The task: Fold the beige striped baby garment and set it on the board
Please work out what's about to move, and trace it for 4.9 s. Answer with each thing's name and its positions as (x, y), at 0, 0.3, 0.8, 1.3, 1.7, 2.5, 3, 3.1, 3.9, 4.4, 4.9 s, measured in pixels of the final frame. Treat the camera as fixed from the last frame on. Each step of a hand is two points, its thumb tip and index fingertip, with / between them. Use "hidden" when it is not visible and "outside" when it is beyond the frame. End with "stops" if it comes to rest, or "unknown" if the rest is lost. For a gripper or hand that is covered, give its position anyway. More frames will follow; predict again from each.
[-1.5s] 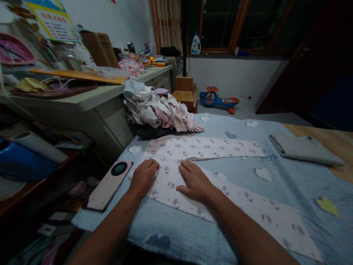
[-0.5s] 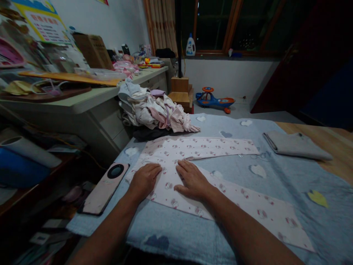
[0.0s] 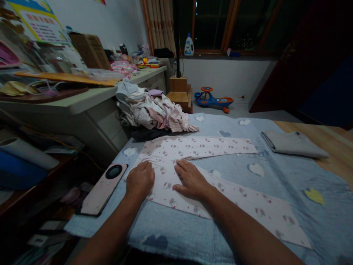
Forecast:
left hand: (152, 169)/(152, 165) (158, 173)/(161, 169) (154, 172)/(157, 168) (151, 170)/(153, 169) (143, 184)/(155, 174) (141, 181)/(149, 177) (145, 180)/(150, 177) (145, 178)/(149, 178) (140, 182)/(147, 182) (142, 175)/(153, 168) (154, 173)/(157, 163)
right hand: (174, 190)/(174, 168) (173, 190)/(174, 168) (174, 189)/(174, 168) (174, 189)/(174, 168) (174, 189)/(174, 168) (175, 188)/(174, 171) (174, 189)/(170, 176) (174, 188)/(170, 176) (161, 171)/(157, 160) (153, 188)/(155, 165) (154, 227)/(150, 194)

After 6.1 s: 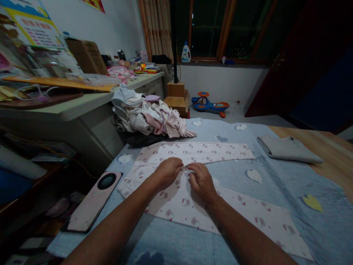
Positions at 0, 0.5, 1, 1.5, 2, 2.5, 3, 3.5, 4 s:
left hand: (178, 168)/(184, 169) (191, 157)/(195, 154) (191, 154)/(190, 146) (194, 158)/(190, 147) (192, 156)/(189, 146) (191, 156)/(196, 151) (199, 161)/(196, 149) (195, 157)/(193, 148) unknown
right hand: (192, 175)/(186, 169) (193, 172)/(189, 166) (193, 173)/(190, 166) (201, 153)/(198, 148) (204, 154)/(207, 146) (209, 151)/(206, 146) (203, 159)/(210, 146) (215, 152)/(214, 146) (207, 153)/(205, 146)

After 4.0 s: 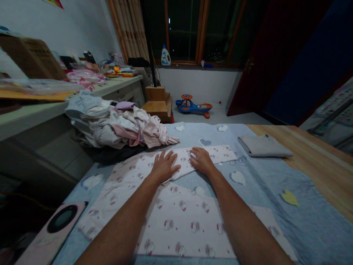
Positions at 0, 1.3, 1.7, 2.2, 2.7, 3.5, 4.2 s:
right hand: (191, 160)/(189, 152) (185, 164)/(183, 156) (183, 170)/(180, 157) (182, 167)/(185, 154) (194, 160)/(199, 150) (203, 156)/(206, 148) (203, 156)/(209, 148)

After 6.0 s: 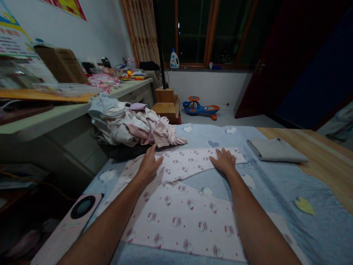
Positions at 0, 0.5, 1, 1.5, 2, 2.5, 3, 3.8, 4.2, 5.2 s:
crumpled light pink garment: (165, 133) (170, 130) (178, 129) (180, 130) (182, 131) stops
left hand: (161, 157)/(158, 143) (184, 147)/(180, 134) (192, 148)/(192, 139) (172, 145)/(163, 134) (182, 143)/(176, 130) (173, 164)/(170, 155) (157, 166)/(151, 158) (156, 168)/(153, 159) (153, 166)/(143, 160) (130, 130)/(135, 126)

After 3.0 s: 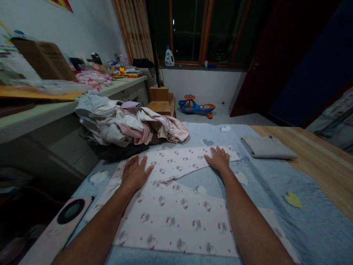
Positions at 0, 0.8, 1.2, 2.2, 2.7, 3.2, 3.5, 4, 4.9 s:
crumpled cream garment: (130, 119) (130, 119) (130, 119) (129, 119) (144, 125) (152, 129) (154, 130) (157, 130) (158, 129)
lilac garment: (131, 105) (131, 105) (131, 105) (131, 105) (130, 115) (133, 118) (132, 115) (134, 119) (134, 119)
left hand: (151, 166)/(145, 158) (150, 168)/(147, 159) (147, 166)/(136, 160) (122, 130)/(127, 126) (154, 128)/(153, 118) (167, 128)/(167, 127) (157, 129)/(166, 122) (166, 131)/(169, 124) (171, 130)/(165, 126)

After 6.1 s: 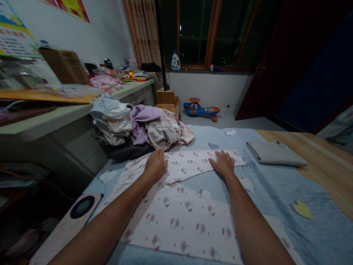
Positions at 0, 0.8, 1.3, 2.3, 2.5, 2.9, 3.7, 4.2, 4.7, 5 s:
left hand: (165, 160)/(165, 151) (173, 154)/(168, 146) (179, 156)/(176, 147) (152, 167)/(145, 160) (152, 167)/(144, 160) (148, 166)/(144, 160) (161, 171)/(160, 161) (175, 154)/(172, 141) (186, 148)/(184, 133) (187, 152)/(186, 138)

